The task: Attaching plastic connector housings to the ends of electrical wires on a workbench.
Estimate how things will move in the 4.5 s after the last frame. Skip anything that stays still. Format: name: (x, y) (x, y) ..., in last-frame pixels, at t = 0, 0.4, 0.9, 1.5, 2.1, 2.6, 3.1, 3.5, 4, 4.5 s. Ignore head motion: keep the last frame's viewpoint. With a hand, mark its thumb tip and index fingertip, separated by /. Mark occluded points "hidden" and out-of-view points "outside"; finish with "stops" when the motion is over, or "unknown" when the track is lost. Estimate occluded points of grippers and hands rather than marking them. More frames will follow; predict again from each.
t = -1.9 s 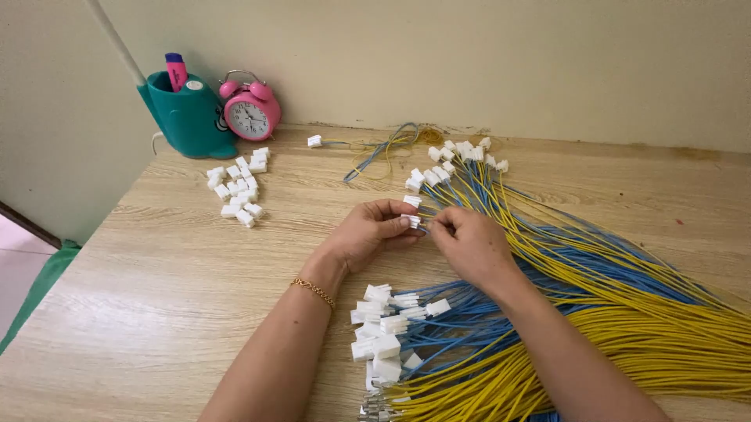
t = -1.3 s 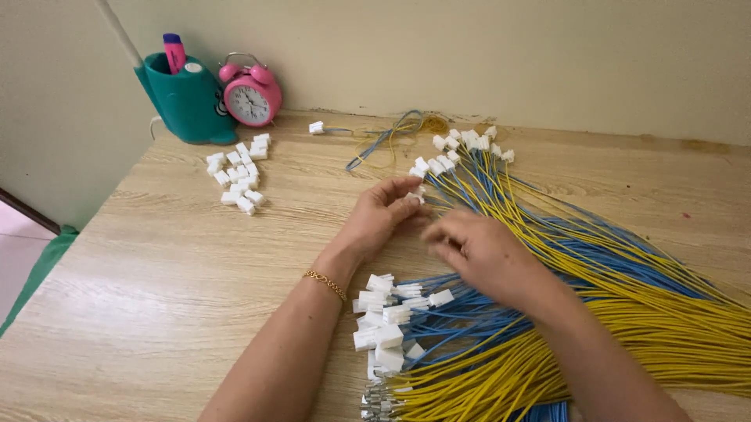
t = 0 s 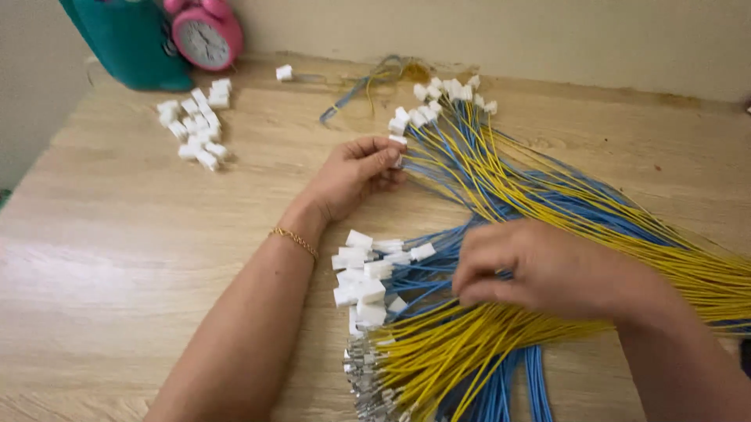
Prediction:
white connector with blue wire: (398, 161) (397, 161) (398, 162) (395, 160) (394, 159) (401, 164) (400, 163) (403, 164) (396, 142) hidden
yellow wire with metal terminal: hidden (433, 311) (428, 264) (420, 164) (424, 161) (424, 168) (421, 166) (421, 166) (421, 157) hidden
left hand: (395, 154)/(401, 149) (396, 152)/(401, 150) (397, 156)/(403, 151) (390, 157)/(401, 148) (389, 154)/(400, 148) (398, 159)/(405, 152) (395, 158)/(401, 153) (400, 159)/(405, 151) (395, 146)/(397, 125) (401, 151)/(404, 141)
right hand: (459, 304)/(459, 303) (434, 312)/(436, 310) (439, 269)/(426, 265) (424, 168)/(424, 171) (425, 166)/(427, 163) (418, 171)/(423, 171) (417, 167)/(418, 169) (418, 164)/(415, 164) (442, 235)/(439, 237) (417, 239)/(422, 240)

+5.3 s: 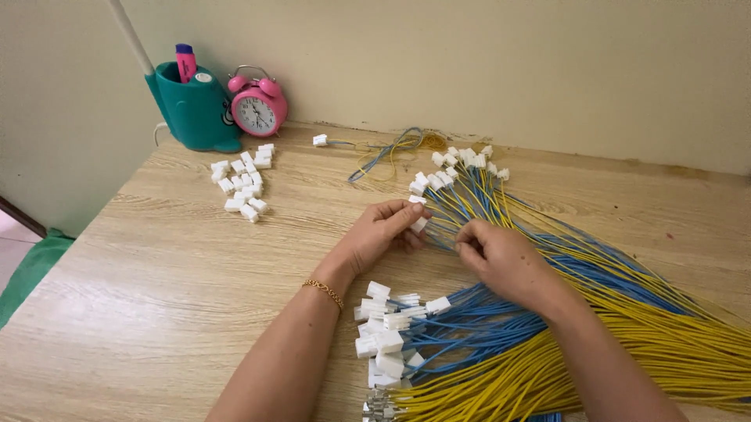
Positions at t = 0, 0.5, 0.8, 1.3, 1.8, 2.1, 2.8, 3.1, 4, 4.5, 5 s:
yellow wire with metal terminal: hidden hidden hidden hidden hidden (471, 411) (446, 218) (441, 223) (440, 223) (439, 223) (434, 220)
left hand: (422, 204)/(428, 215) (417, 218)/(423, 209) stops
right hand: (459, 250)/(462, 248) (471, 365)/(476, 364) (457, 386)/(463, 384) (446, 378)/(453, 383) (467, 409)/(478, 406) outside/(476, 413) (456, 223)/(451, 220) (447, 232)/(442, 229) (447, 232)/(444, 230) (437, 228)/(438, 228) (432, 223)/(433, 222)

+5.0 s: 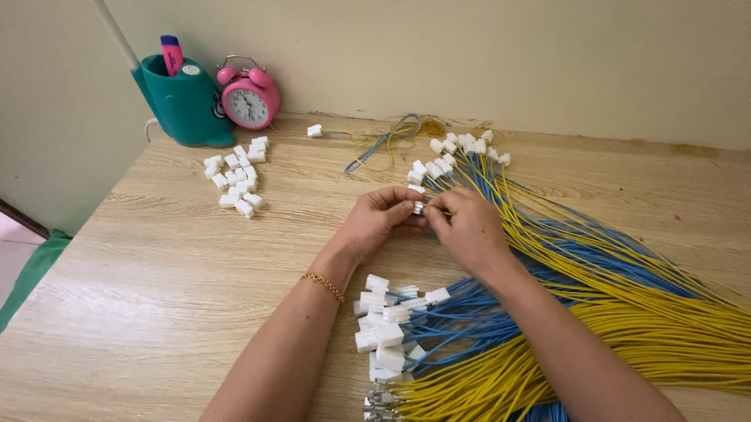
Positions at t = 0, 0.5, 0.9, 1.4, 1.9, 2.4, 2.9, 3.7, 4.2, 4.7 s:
white connector with blue wire: (437, 295) (437, 295) (436, 289) (437, 223) (425, 208) (423, 208) stops
yellow wire with metal terminal: hidden hidden hidden hidden hidden (507, 407) (520, 336) (450, 213) stops
left hand: (414, 204)/(421, 195) (412, 201)/(414, 180) (415, 200)/(420, 190) (431, 219)/(436, 196) (420, 202)/(420, 202) (418, 200)/(418, 202) (419, 200)/(419, 203) (413, 206)/(423, 197) (419, 206)/(422, 200) (419, 205)/(424, 204)
right hand: (429, 210)/(431, 209) (448, 266)/(440, 263) (438, 293)/(435, 287) (448, 225)/(442, 224) (491, 342)/(498, 345) (504, 404)/(516, 402) (535, 328)/(524, 333) (460, 211)/(458, 210) (466, 209)/(462, 207) (460, 212)/(459, 207)

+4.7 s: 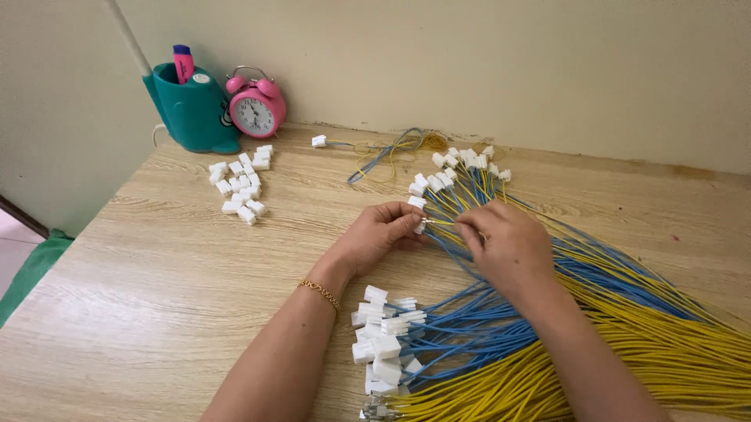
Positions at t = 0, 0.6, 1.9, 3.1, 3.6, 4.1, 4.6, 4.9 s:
white connector with blue wire: hidden hidden (406, 303) (406, 303) (405, 298) (422, 225) stops
yellow wire with metal terminal: (449, 223) (443, 229) (434, 228) (440, 223) hidden hidden hidden hidden
left hand: (419, 217)/(424, 216) (412, 218)/(421, 214) (415, 215)/(423, 212) (412, 211)/(418, 206) (413, 207)/(421, 198) (415, 206)/(428, 212) stops
right hand: (460, 225)/(459, 221) (449, 229)/(449, 229) (434, 230)/(434, 229) (442, 232)/(436, 217) (440, 294)/(444, 301) (460, 244)/(457, 247) outside outside

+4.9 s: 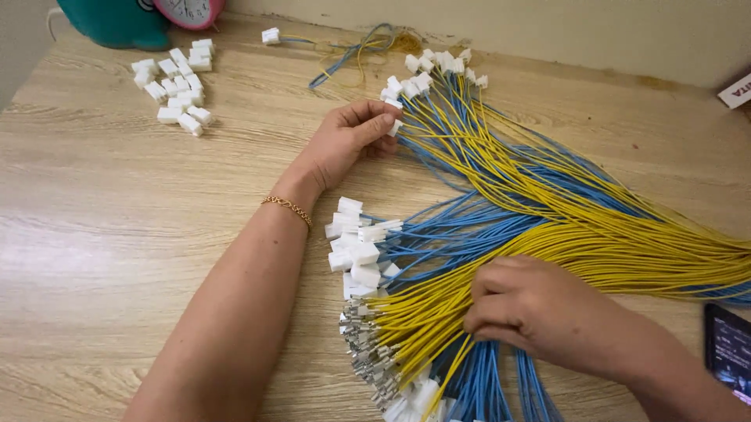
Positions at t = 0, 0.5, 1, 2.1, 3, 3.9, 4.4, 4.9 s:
yellow wire with metal terminal: (468, 336) (479, 321) (471, 215) (420, 128) (419, 124) (417, 129) (409, 130) (408, 126)
left hand: (392, 117)/(398, 117) (390, 117)/(398, 118) (390, 120)/(397, 115) (380, 122)/(388, 113) (377, 122)/(387, 113) (379, 120)/(388, 113) (385, 123)/(391, 116) (387, 125)/(393, 115)
right hand: (466, 333)/(470, 329) (483, 319)/(486, 319) (488, 223)/(478, 219) (431, 133)/(428, 135) (426, 127)/(427, 127) (422, 132)/(424, 135) (414, 136)/(417, 136) (419, 132)/(415, 135)

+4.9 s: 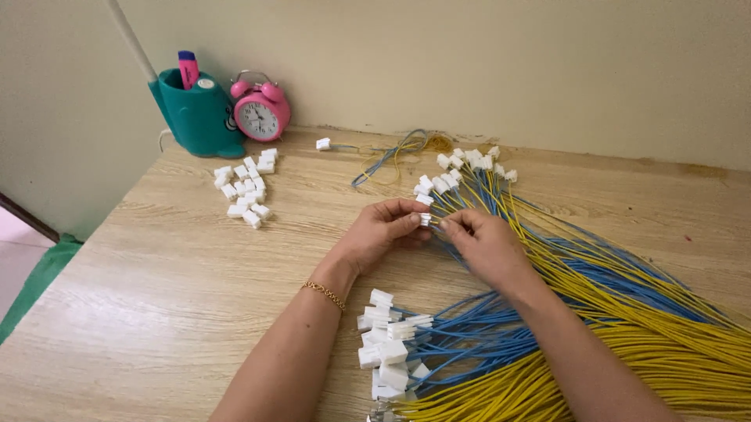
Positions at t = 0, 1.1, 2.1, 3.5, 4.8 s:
white connector with blue wire: hidden (421, 318) (412, 248) (417, 217) (420, 223)
yellow wire with metal terminal: hidden hidden hidden outside (445, 225)
right hand: (449, 228)/(446, 230) (446, 306)/(446, 309) (458, 260)/(447, 258) outside (453, 227)/(451, 223)

